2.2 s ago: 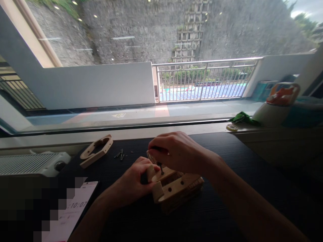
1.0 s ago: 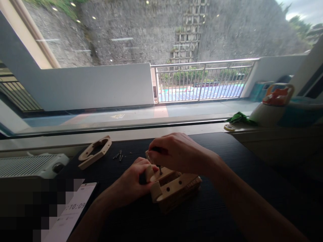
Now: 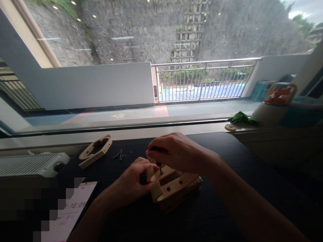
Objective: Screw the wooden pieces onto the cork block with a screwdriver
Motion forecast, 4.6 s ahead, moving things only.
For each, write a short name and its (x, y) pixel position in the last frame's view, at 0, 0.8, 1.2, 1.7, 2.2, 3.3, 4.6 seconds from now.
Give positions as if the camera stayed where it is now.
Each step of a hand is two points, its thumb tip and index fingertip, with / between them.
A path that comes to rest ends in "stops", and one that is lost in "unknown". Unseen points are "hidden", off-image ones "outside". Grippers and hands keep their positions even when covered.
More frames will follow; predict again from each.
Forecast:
right hand: (151, 154)/(153, 157) (153, 150)/(155, 152) (155, 152)/(153, 154) (152, 150)/(156, 151) (152, 149)/(153, 152) (157, 152)/(155, 156) (153, 151)/(154, 153)

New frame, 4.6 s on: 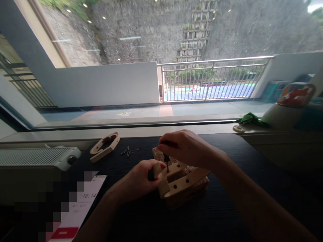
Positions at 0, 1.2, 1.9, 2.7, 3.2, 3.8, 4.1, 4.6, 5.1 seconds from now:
left hand: (166, 180)/(166, 174) (166, 180)/(166, 173) (164, 180)/(160, 179) (165, 180)/(164, 177) (164, 180)/(166, 172) (164, 180)/(162, 181) (164, 180)/(162, 180) (163, 180)/(163, 179) (163, 180)/(157, 180)
right hand: (162, 148)/(163, 150) (165, 150)/(162, 152) (164, 157)/(161, 159) (167, 155)/(162, 157) (160, 150)/(166, 152) (167, 161)/(170, 161) (166, 163)/(169, 162) (171, 161)/(172, 163) (170, 159)/(171, 162)

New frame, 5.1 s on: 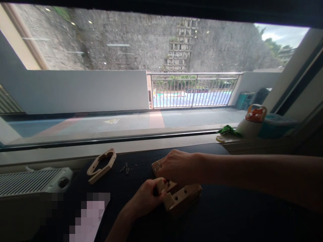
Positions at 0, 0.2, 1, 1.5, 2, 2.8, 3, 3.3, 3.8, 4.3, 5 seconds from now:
black-handled screwdriver: hidden hidden (168, 176) (173, 182) (174, 184) (174, 184) (174, 184) (174, 184) (174, 184) (175, 181) (175, 181)
cork block with attached wooden pieces: (177, 189) (178, 189) (179, 187) (186, 198) stops
left hand: (166, 195)/(161, 195) (167, 195)/(165, 196) (163, 199)/(162, 170) (170, 190)/(172, 185) stops
right hand: (172, 177)/(173, 180) (171, 176)/(170, 178) (174, 175)/(174, 178) (174, 180)/(177, 181) (177, 181)/(176, 184) (177, 182)/(177, 184) (176, 182)/(175, 185) (174, 182)/(175, 181) (177, 180)/(175, 183) (178, 179)/(175, 181) (176, 178)/(176, 177)

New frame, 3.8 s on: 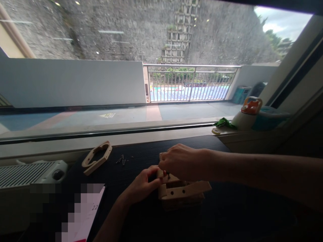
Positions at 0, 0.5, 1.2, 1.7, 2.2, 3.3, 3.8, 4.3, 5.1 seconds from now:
right hand: (172, 169)/(170, 171) (173, 167)/(170, 170) (171, 166)/(171, 166) (169, 163)/(171, 164) (174, 166)/(174, 171) (170, 164)/(172, 164) (173, 166)/(171, 168) (171, 168)/(169, 167) (171, 168)/(169, 168)

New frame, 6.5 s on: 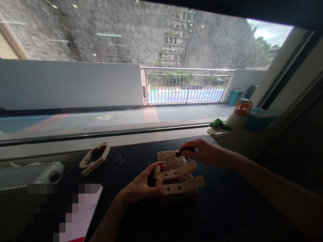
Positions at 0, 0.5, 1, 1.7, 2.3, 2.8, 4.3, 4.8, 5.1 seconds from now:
black-handled screwdriver: (180, 153) (187, 158) (187, 158) (187, 163) (184, 159) (176, 168) (165, 173) (165, 172) (167, 169)
left hand: (162, 191)/(164, 163) (163, 194)/(162, 158) (164, 191)/(161, 157) (155, 169)/(160, 157) (154, 166)/(160, 158) (158, 167)/(162, 167) (159, 167)/(163, 178) stops
right hand: (182, 154)/(178, 155) (191, 161)/(186, 156) (191, 162)/(186, 156) (190, 166)/(185, 159) (191, 164)/(184, 158) (179, 169)/(175, 171) (167, 171)/(170, 172) (170, 168)/(169, 173) (168, 167)/(173, 167)

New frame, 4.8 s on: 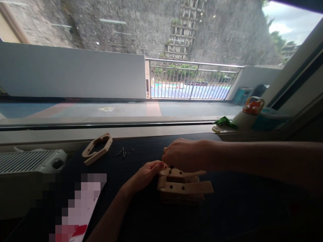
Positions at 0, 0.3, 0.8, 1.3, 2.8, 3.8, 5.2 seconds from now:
black-handled screwdriver: (172, 167) (174, 164) (218, 191) (200, 153) (188, 167) (186, 166) (188, 164)
cork block with attached wooden pieces: (181, 181) (182, 178) (177, 174) (178, 162) (159, 152) (162, 155) (162, 155)
left hand: (164, 161)/(167, 171) (163, 159)/(168, 170) (185, 155)/(180, 147) (166, 153)/(159, 149) (155, 155)/(152, 152) (159, 162)/(157, 155) (162, 163)/(157, 154)
right hand: (177, 163)/(175, 168) (175, 162)/(180, 162) (229, 195)/(215, 190) (203, 157)/(195, 152) (191, 168)/(184, 162) (193, 170)/(184, 166) (194, 172)/(185, 163)

